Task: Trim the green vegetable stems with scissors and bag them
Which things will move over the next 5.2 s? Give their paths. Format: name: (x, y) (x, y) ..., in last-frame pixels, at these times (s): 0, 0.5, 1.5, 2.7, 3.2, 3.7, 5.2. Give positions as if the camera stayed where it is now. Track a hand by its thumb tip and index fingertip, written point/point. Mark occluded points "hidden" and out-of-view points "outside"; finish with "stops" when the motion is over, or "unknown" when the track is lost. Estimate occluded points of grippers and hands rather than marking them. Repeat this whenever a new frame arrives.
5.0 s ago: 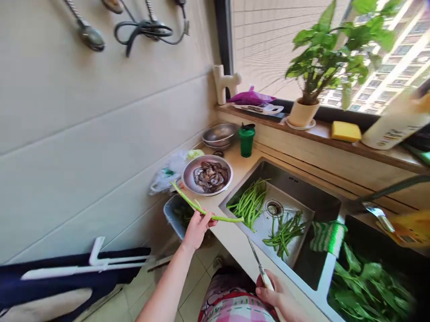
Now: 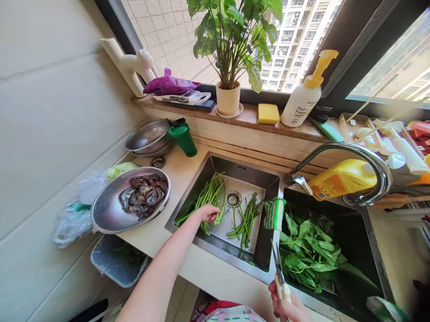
white-handled scissors: (280, 279) (258, 287) (112, 295) hidden hidden (266, 282) (117, 298)
forked green stem: (222, 204) (200, 224) outside (249, 218) hidden hidden hidden
green stem with thin shoot: hidden (229, 202) (229, 202) (229, 202) (230, 205) (223, 198) (64, 291)
left hand: (222, 212)/(219, 216) (210, 234)/(210, 230) (69, 299)/(77, 297) (252, 243)/(251, 233) (235, 212)/(234, 213) (231, 217)/(228, 212) (80, 287)/(82, 288)
right hand: (275, 306)/(271, 293) (251, 309)/(249, 297) (103, 311)/(108, 317) unknown

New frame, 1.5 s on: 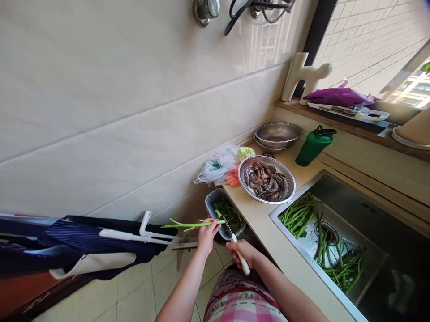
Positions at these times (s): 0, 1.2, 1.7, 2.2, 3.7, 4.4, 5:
white-handled scissors: (234, 239) hidden hidden outside (232, 243) (238, 249) (239, 253)
forked green stem: (195, 224) (365, 274) hidden hidden hidden hidden hidden
green stem with thin shoot: (320, 234) (320, 234) (321, 237) (339, 227) (200, 211) (205, 211) (214, 216)
left hand: (217, 221)/(215, 222) (368, 308)/(364, 294) (333, 249)/(328, 249) (363, 258)/(352, 248) (218, 218)/(214, 218) (221, 222)/(218, 222) (225, 232)/(223, 231)

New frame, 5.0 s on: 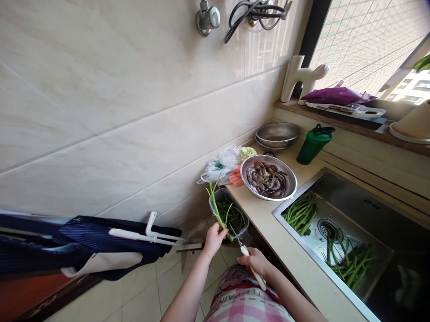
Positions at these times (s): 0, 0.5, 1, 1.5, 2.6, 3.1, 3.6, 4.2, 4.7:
white-handled scissors: (243, 249) (237, 238) (235, 238) (241, 244) outside outside outside (323, 289) (244, 245)
green stem with thin shoot: (218, 215) (220, 213) (222, 214) (222, 214) (380, 260) hidden hidden hidden hidden
thick forked green stem: hidden hidden hidden hidden hidden hidden (327, 218) (250, 245) (209, 251)
left hand: (228, 229)/(227, 229) (225, 231)/(221, 234) (229, 238)/(224, 240) (231, 239)/(226, 241) (369, 275)/(364, 272) unknown
right hand: (239, 259)/(245, 259) (233, 247)/(240, 249) (232, 247)/(238, 249) (233, 243)/(239, 255) outside unknown

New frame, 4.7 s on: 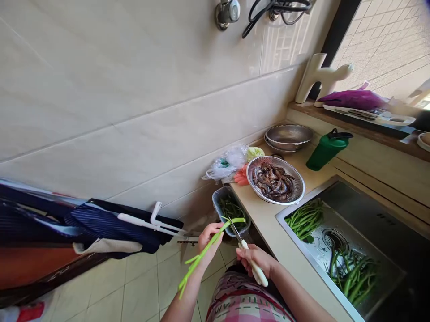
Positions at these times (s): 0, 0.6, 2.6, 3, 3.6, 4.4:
white-handled scissors: (244, 245) (241, 240) hidden hidden (327, 302) hidden
thick forked green stem: (208, 246) (212, 218) hidden hidden hidden hidden
thick branched green stem: hidden hidden hidden (348, 244) (252, 228) (207, 218)
left hand: (222, 232)/(220, 235) (223, 220)/(220, 220) unknown
right hand: (236, 249)/(240, 258) (233, 240)/(238, 252) unknown

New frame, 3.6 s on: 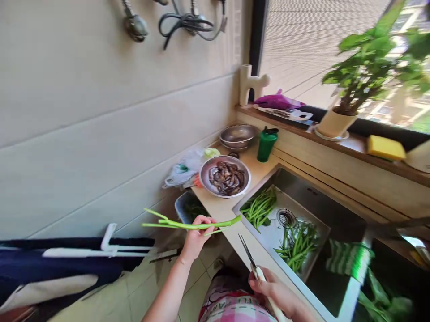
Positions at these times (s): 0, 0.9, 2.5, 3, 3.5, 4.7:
white-handled scissors: (257, 271) hidden hidden hidden outside hidden
thick branched green stem: (194, 226) (164, 227) hidden hidden hidden hidden
slender green stem: hidden hidden hidden hidden (269, 206) (167, 227)
left hand: (214, 227)/(209, 226) (182, 223)/(178, 225) unknown

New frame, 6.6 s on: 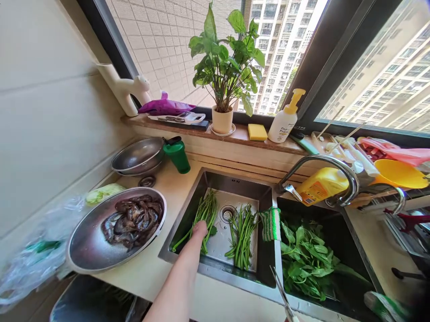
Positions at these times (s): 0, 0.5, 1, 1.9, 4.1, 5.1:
white-handled scissors: hidden (265, 305) outside outside (272, 308) outside
long forked green stem: hidden (180, 232) outside outside hidden hidden
thin curved green stem: hidden hidden hidden hidden (193, 217) outside
left hand: (212, 225)/(209, 227) (198, 232)/(196, 231) outside outside (204, 224)/(202, 224) outside

